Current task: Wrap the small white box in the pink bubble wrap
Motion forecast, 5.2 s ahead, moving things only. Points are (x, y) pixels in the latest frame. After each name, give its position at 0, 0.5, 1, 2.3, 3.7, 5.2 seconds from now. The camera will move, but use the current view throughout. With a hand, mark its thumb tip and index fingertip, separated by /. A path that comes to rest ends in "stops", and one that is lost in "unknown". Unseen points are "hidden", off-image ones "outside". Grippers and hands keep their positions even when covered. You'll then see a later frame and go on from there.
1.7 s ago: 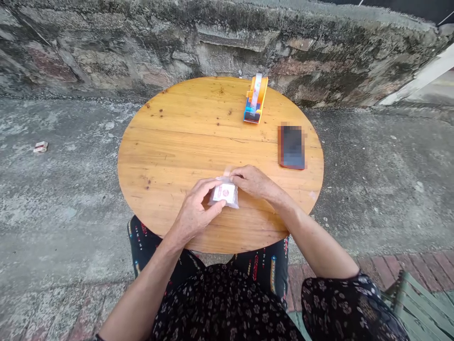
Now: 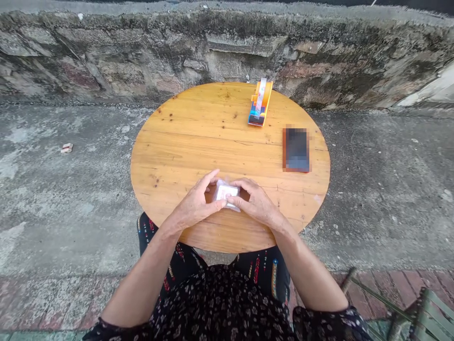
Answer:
right hand: (227, 198)/(227, 186) (226, 198)/(230, 177) (228, 198)/(230, 177) (237, 183)/(231, 178) (232, 180)/(230, 188) (234, 189)/(223, 187)

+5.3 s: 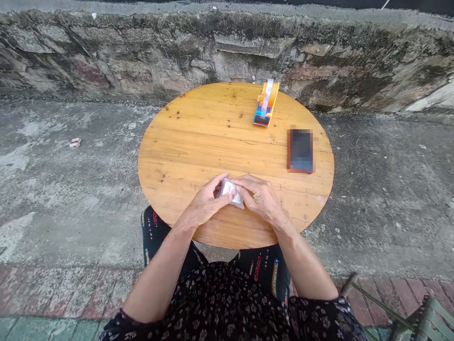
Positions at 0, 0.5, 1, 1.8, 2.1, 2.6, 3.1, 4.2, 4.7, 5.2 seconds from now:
right hand: (239, 187)/(227, 182) (241, 194)/(230, 187) (255, 184)/(248, 178) (235, 204)/(238, 175) (240, 193)/(241, 166) (240, 195)/(239, 170) (244, 181)/(240, 175) (237, 171)/(236, 175) (239, 165)/(238, 168) (239, 169)/(238, 167)

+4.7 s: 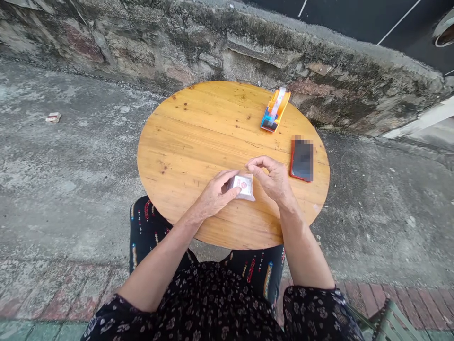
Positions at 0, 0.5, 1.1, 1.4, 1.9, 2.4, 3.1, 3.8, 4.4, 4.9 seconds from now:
left hand: (239, 188)/(241, 172) (239, 188)/(241, 172) (240, 188)/(242, 172) (240, 188)/(241, 172) (241, 188)/(242, 173) (241, 187)/(242, 173) (241, 188)/(242, 173) (239, 188)/(241, 173) (235, 186)/(233, 166) (230, 192)/(235, 177)
right hand: (249, 167)/(247, 169) (246, 170)/(245, 168) (244, 172)/(241, 176) (243, 175)/(241, 178) (244, 180)/(238, 183) (245, 184)/(238, 183) (252, 182)/(243, 178) (252, 184)/(248, 169) (248, 203)/(256, 176) (251, 197)/(252, 198)

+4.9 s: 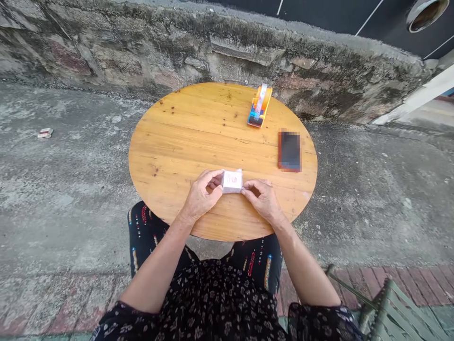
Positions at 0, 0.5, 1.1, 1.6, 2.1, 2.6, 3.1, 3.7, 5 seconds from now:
right hand: (242, 190)/(243, 191) (241, 193)/(241, 190) (241, 190)/(241, 193) (241, 193)/(242, 186) (241, 191)/(241, 187) (246, 192)/(246, 182) (239, 179)/(233, 168) (245, 174)/(240, 161) (240, 190)/(242, 191)

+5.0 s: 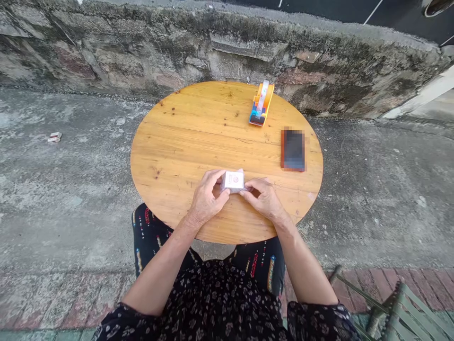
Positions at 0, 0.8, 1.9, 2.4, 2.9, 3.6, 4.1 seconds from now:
left hand: (226, 190)/(227, 172) (216, 189)/(225, 182) (220, 191)/(224, 190) (217, 189)/(219, 192) (216, 190)/(217, 193) (219, 190)/(219, 195) (220, 193)/(222, 189)
right hand: (241, 191)/(243, 193) (245, 192)/(245, 192) (243, 190)/(243, 190) (245, 190)/(243, 192) (242, 190)/(240, 187) (247, 187)/(244, 188) (249, 189)/(248, 187)

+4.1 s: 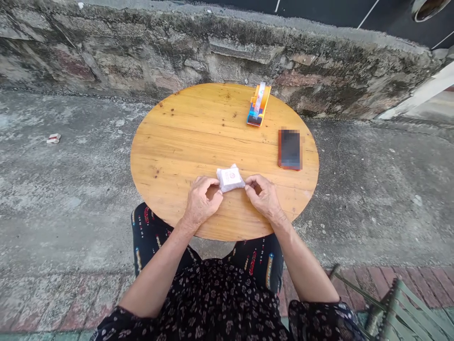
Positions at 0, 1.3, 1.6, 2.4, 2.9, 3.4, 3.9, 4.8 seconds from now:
left hand: (218, 191)/(221, 187) (220, 189)/(221, 181) (222, 188)/(222, 177) (224, 190)/(224, 174) stops
right hand: (247, 187)/(245, 185) (249, 183)/(248, 182) (246, 185)/(244, 180) (245, 181)/(244, 179) (233, 176)/(232, 171) (235, 169)/(234, 172) (233, 176)/(232, 173) (237, 174)/(235, 175)

